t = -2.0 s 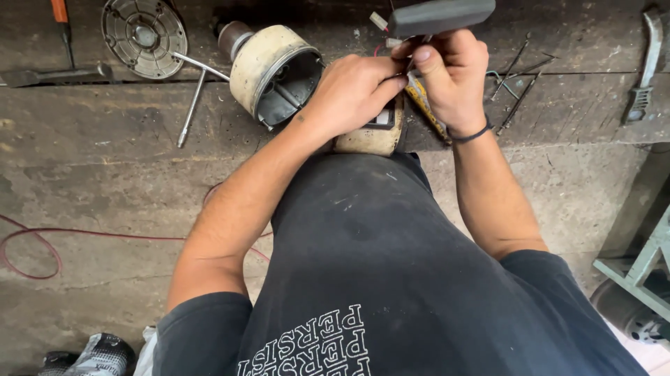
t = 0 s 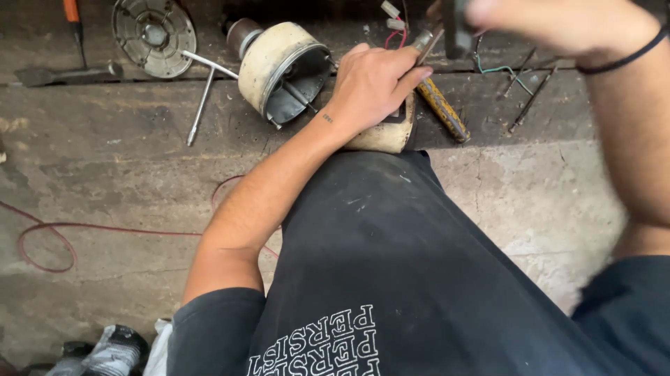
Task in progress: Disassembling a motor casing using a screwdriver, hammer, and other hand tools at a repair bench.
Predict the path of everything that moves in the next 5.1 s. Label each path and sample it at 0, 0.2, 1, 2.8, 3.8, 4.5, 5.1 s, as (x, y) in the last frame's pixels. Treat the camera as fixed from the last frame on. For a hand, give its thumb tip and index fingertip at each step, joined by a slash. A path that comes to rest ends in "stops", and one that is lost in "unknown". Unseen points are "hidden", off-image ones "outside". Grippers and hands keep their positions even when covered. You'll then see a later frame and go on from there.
T-handle driver with black grip: (434, 40) (434, 46) (432, 66) (436, 62) (437, 43) (434, 40) (434, 35)
left hand: (425, 68)/(400, 76) (432, 80)/(414, 81) (422, 91)/(408, 92) (422, 76)/(412, 81) (412, 72)/(399, 76) (406, 76)/(389, 74) (416, 72)/(400, 72)

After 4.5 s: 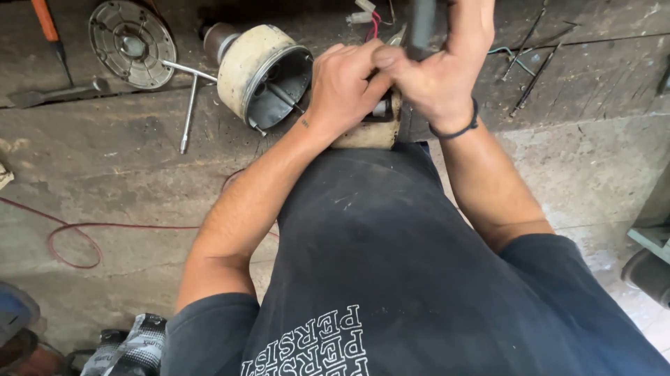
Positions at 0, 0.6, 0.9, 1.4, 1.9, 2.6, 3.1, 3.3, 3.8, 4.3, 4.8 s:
T-handle driver with black grip: (415, 38) (415, 30) (415, 27) (417, 36) (420, 21) (405, 18) (403, 17) (401, 5) (417, 17) (404, 14) (408, 23)
left hand: (393, 72)/(375, 71) (401, 68)/(386, 69) (403, 68)/(379, 66) (400, 67)/(391, 71) (401, 66)/(386, 64) (387, 70)/(387, 58) (392, 50)/(391, 54) (391, 47)/(385, 50) (395, 59)/(392, 59) (403, 62)/(383, 59) (404, 62)/(391, 50)

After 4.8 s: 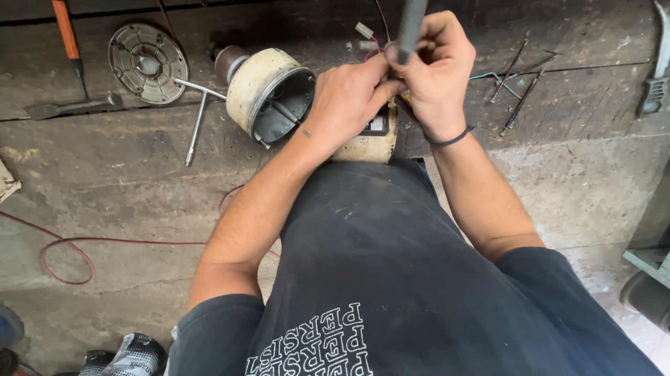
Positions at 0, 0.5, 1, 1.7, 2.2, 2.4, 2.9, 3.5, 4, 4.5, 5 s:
T-handle driver with black grip: (402, 50) (401, 50) (410, 35) (455, 57) (489, 110) (484, 141) (444, 142) (528, 142) (626, 130) (640, 139) outside
cream cylindrical stator housing: (366, 138) (366, 136) (368, 136) (369, 134) (372, 133) (379, 127) stops
terminal box with red wires: (376, 122) (375, 119) (375, 119) (378, 114) (381, 108) stops
small screw: hidden hidden hidden hidden hidden hidden (344, 157) (383, 172) (638, 108) hidden hidden
left hand: (399, 84)/(387, 73) (389, 82)/(371, 80) (396, 87)/(377, 88) (383, 119)/(368, 116) (386, 115)/(376, 116) (384, 144)/(383, 144) (348, 159)/(349, 162) (376, 173)/(368, 175) (630, 113)/(621, 116) outside (540, 88)/(535, 76)
right hand: (389, 43)/(412, 37) (382, 51)/(392, 51) (393, 53)/(411, 35) (469, 38)/(482, 26) (514, 102)/(522, 93) (507, 140)/(516, 133) (454, 141)/(468, 133) (553, 126)/(543, 115) (667, 123)/(657, 114) (669, 140)/(663, 133) outside

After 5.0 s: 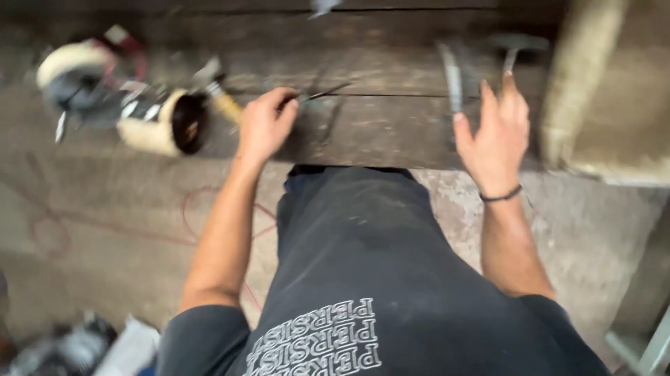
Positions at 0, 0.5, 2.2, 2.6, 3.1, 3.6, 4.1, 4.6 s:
T-handle driver with black grip: (509, 67) (495, 75) stops
terminal box with red wires: (141, 107) (141, 107) (141, 107) (141, 107) (141, 107) (141, 107) (152, 101) (141, 132)
left hand: (296, 104)/(299, 94) (308, 113)/(306, 97) unknown
right hand: (454, 117)/(480, 86) (322, 132)/(317, 78) (461, 179)/(467, 170) (413, 147)/(410, 141) (243, 101)/(242, 90) (214, 121)/(220, 95) (212, 129)/(215, 98) (142, 164)/(137, 101)

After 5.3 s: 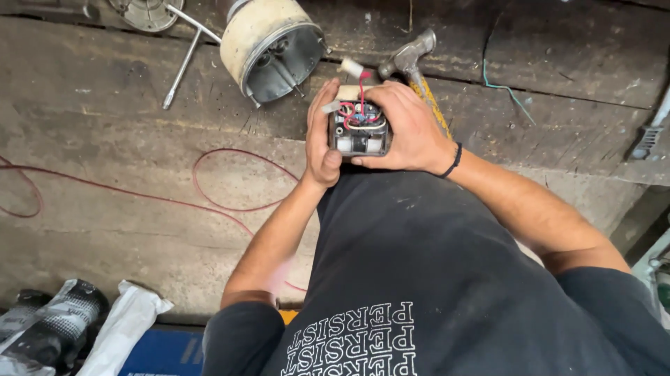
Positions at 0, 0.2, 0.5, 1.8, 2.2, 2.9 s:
cream cylindrical stator housing: (360, 121) (363, 121) (365, 123) (366, 108) stops
terminal box with red wires: (360, 127) (363, 125) (365, 129) (382, 54) stops
left hand: (335, 160)/(335, 88) (333, 161)/(339, 87) (331, 166)/(347, 96) (336, 71)/(334, 50) (268, 175)/(277, 184) (300, 219)/(296, 209)
right hand: (352, 159)/(364, 95) (356, 162)/(369, 94) (359, 168)/(370, 94) (504, 135)/(499, 127) (476, 161)/(467, 152) (367, 231)/(365, 218)

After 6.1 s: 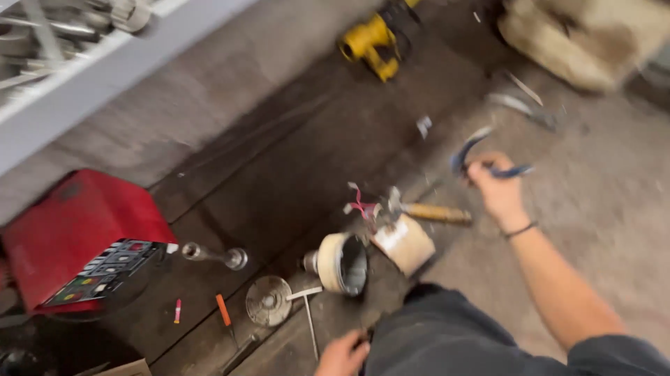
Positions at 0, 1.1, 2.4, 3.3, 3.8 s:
terminal box with red wires: (381, 217) (381, 217) (370, 216) (367, 213) (351, 189)
blue-handled pliers: (479, 159) (489, 283) (394, 216) (393, 219) (425, 191)
left hand: (360, 368)/(363, 356) (437, 290)/(432, 278) (368, 208)/(361, 207) (366, 202)/(360, 205) (342, 184)/(343, 190)
right hand: (470, 165)/(474, 164) (496, 264)/(469, 289) (411, 224)/(403, 206) (409, 225)/(409, 211) (438, 206)/(434, 192)

